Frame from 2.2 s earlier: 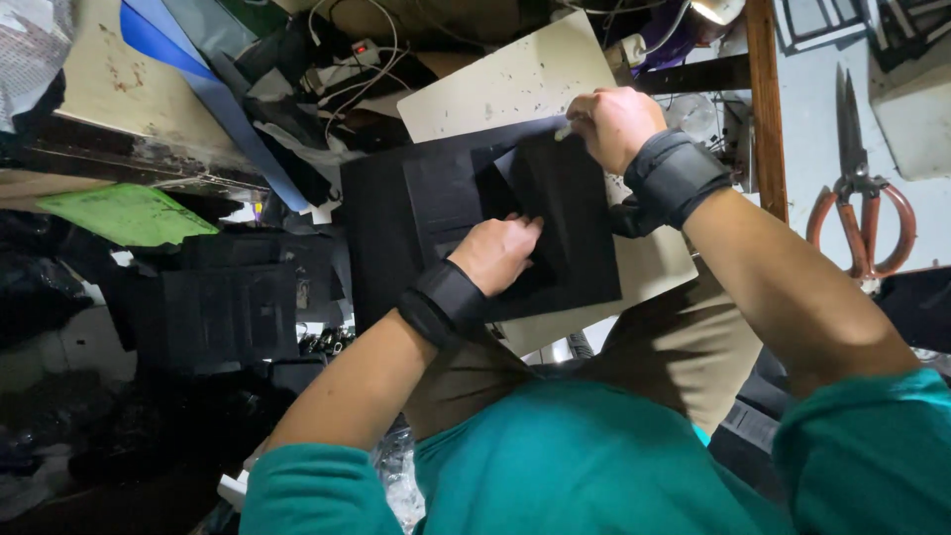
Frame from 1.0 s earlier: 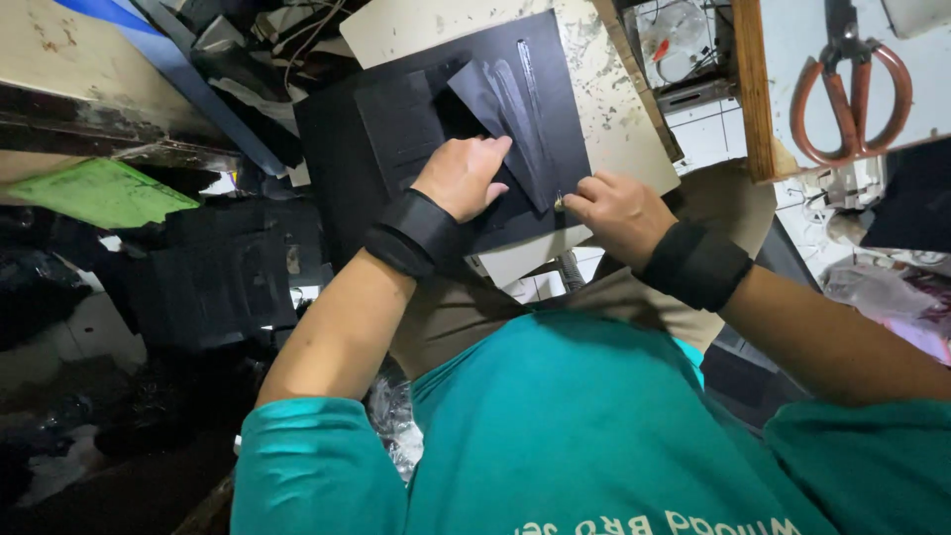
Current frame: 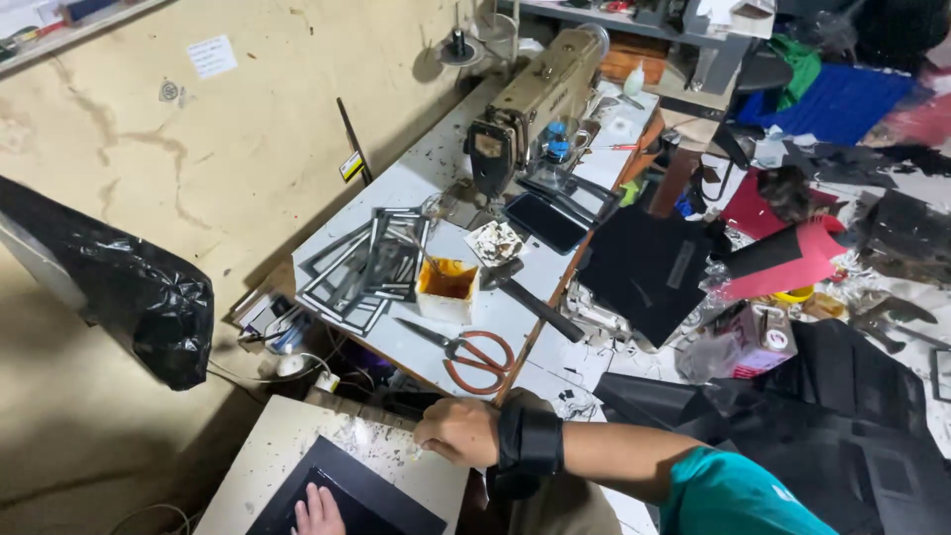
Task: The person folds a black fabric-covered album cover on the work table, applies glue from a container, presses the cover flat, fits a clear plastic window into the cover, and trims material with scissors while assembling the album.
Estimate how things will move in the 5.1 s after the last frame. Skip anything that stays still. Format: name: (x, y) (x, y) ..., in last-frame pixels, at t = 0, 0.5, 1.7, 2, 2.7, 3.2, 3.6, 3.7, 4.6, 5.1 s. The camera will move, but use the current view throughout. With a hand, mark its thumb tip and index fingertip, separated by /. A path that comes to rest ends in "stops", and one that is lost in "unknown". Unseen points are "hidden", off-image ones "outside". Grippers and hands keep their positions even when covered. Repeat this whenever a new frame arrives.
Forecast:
black album cover: (345, 513) (345, 513) outside outside outside (316, 531) (320, 522) (322, 518) (331, 499) (331, 499)
white tape backing strip: (446, 447) (448, 399) hidden hidden hidden hidden hidden hidden hidden hidden
left hand: (323, 496)/(322, 484) (418, 531)/(337, 473) outside outside outside outside unknown
right hand: (425, 443)/(422, 445) (464, 398)/(457, 395) unknown

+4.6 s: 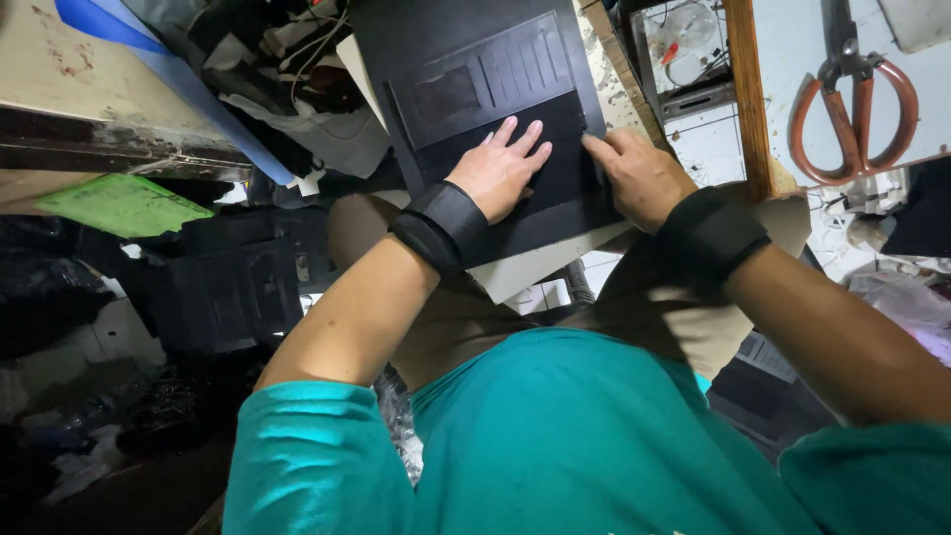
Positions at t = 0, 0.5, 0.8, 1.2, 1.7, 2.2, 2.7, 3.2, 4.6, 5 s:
left hand: (525, 195)/(546, 148) (510, 202)/(526, 157) (479, 220)/(493, 179) (486, 229)/(504, 199) (497, 224)/(515, 203) (480, 225)/(485, 210) (430, 211)/(419, 219) (453, 182)/(433, 190) outside outside
right hand: (610, 169)/(583, 140) (604, 162)/(576, 122) (606, 179)/(574, 152) (601, 194)/(576, 176) (576, 246)/(538, 192) (604, 229)/(589, 178) (725, 143)/(752, 151) outside outside outside

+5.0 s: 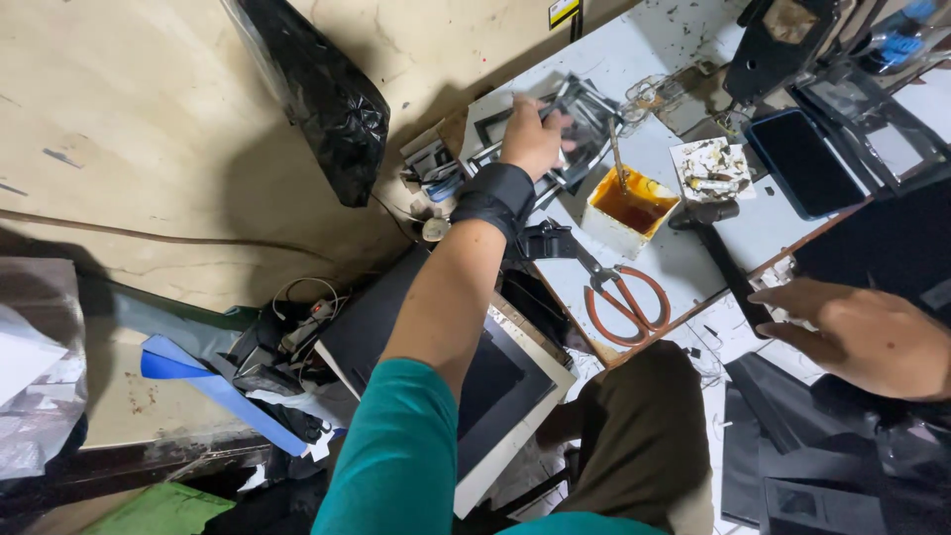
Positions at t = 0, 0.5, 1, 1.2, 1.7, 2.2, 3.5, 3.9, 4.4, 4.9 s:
clear plastic window with black border: (572, 126) (552, 73) (593, 180) (565, 294) (482, 390) (469, 404) (442, 372) (447, 362) (426, 354) (432, 361)
left hand: (559, 113)/(551, 107) (544, 56)/(538, 60) (516, 219)/(511, 216) (484, 352)/(479, 335) (441, 372)/(441, 359) (465, 373)/(465, 365) (393, 350)/(405, 343) (459, 401)/(460, 392) (474, 400)/(471, 390) (480, 401)/(483, 398)
right hand: (766, 334)/(754, 296) (743, 343)/(729, 309) (658, 297)/(637, 264) (585, 296)/(578, 277) (504, 378)/(505, 362) (473, 364)/(468, 364) (546, 413)/(527, 389) (497, 390)/(491, 391) (496, 388)/(496, 386) (497, 387)/(499, 388)

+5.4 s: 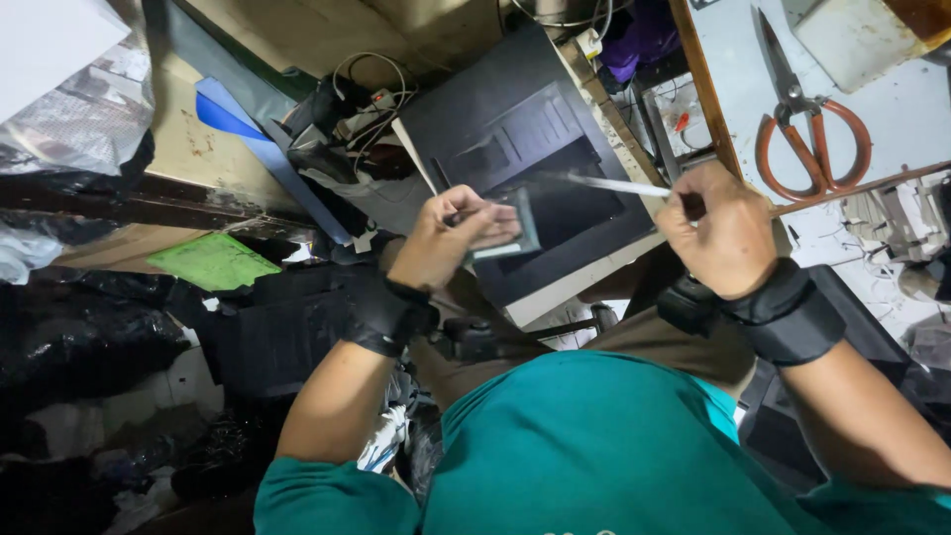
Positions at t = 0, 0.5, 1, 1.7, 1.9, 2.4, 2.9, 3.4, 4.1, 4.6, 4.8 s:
clear plastic window with black border: (490, 220) (469, 182) (505, 170) (514, 168) (513, 161) (520, 168) (521, 167) (457, 164) (501, 176) (556, 211) (552, 239)
white tape backing strip: (621, 186) (610, 282) (600, 296) hidden hidden hidden hidden hidden hidden hidden hidden
left hand: (498, 209)/(497, 214) (487, 183)/(487, 188) (535, 185)/(541, 185) (567, 254)/(564, 151) (570, 246)/(566, 145) (569, 248)/(567, 152) (566, 251)/(568, 156) (509, 207)/(474, 127) (542, 224)/(514, 142) (503, 251)/(491, 220) (450, 256)/(428, 243)
right hand: (669, 197)/(676, 194) (643, 279)/(663, 288) (608, 311)/(611, 315) (582, 244)/(579, 238) (581, 244)/(580, 242) (588, 244)/(585, 242) (589, 248)/(587, 246) (664, 321)/(673, 318) (628, 279)/(638, 251) (615, 220)/(607, 212) (622, 231)/(632, 222)

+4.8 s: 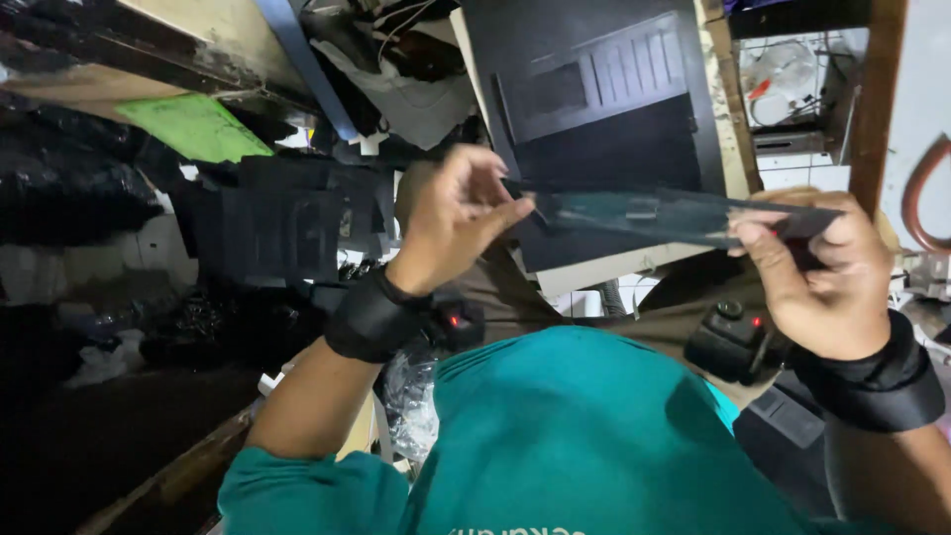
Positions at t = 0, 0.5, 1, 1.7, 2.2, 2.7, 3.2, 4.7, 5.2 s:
clear plastic window with black border: (661, 215) (616, 221) (621, 216) (603, 212) (607, 216) stops
left hand: (530, 207)/(499, 181) (531, 224)/(521, 239) (531, 221)/(521, 241) (528, 222)/(521, 236) (527, 227)/(523, 238) (527, 226)/(524, 237) (523, 229)/(523, 238) (534, 224)/(519, 243) (529, 226)/(528, 215)
right hand: (748, 226)/(766, 218) (719, 211)/(721, 205) (719, 201)/(724, 192) (706, 194)/(709, 190) (699, 198)/(704, 180) (699, 202)/(689, 177) (701, 206)/(688, 175) (718, 206)/(701, 167) (711, 223)/(695, 173)

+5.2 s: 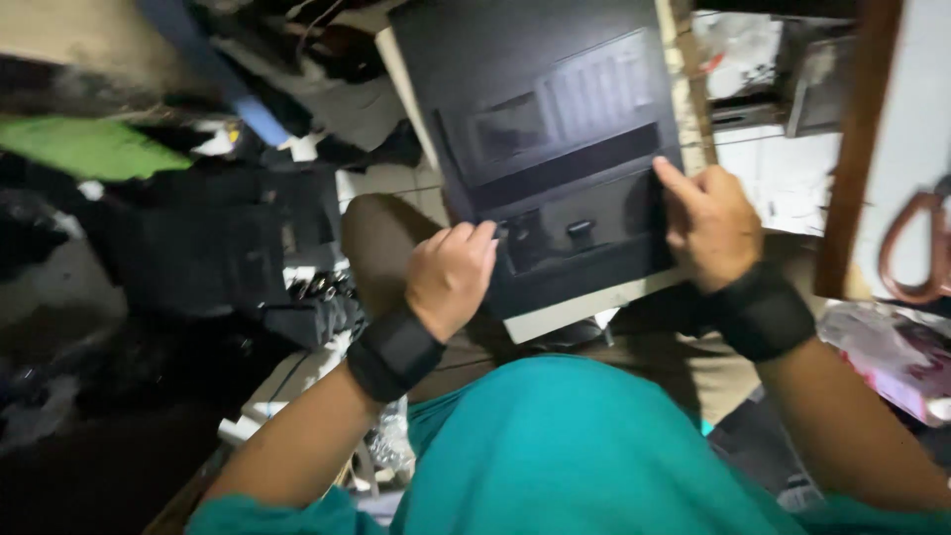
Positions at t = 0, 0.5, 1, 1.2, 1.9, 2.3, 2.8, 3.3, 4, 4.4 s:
clear plastic window with black border: (576, 223) (567, 223) (569, 215) (571, 218) (577, 197) (587, 195) stops
hammer with black handle: hidden hidden hidden hidden hidden hidden outside outside (719, 182) (723, 213)
left hand: (493, 243)/(491, 232) (489, 249)/(486, 225) (491, 244)/(489, 211) (495, 244)/(489, 210) (549, 272)/(555, 256) (547, 279)/(554, 261) (549, 260)/(574, 244) (596, 207)/(641, 188) (597, 222)/(641, 182) (595, 220)/(645, 177)
right hand: (677, 216)/(659, 166) (666, 204)/(651, 163) (675, 223)/(654, 163) (688, 210)/(654, 169) (603, 277)/(584, 249) (645, 260)/(636, 224) (860, 243)/(914, 244) outside (705, 205)/(720, 156) (711, 235)/(722, 187)

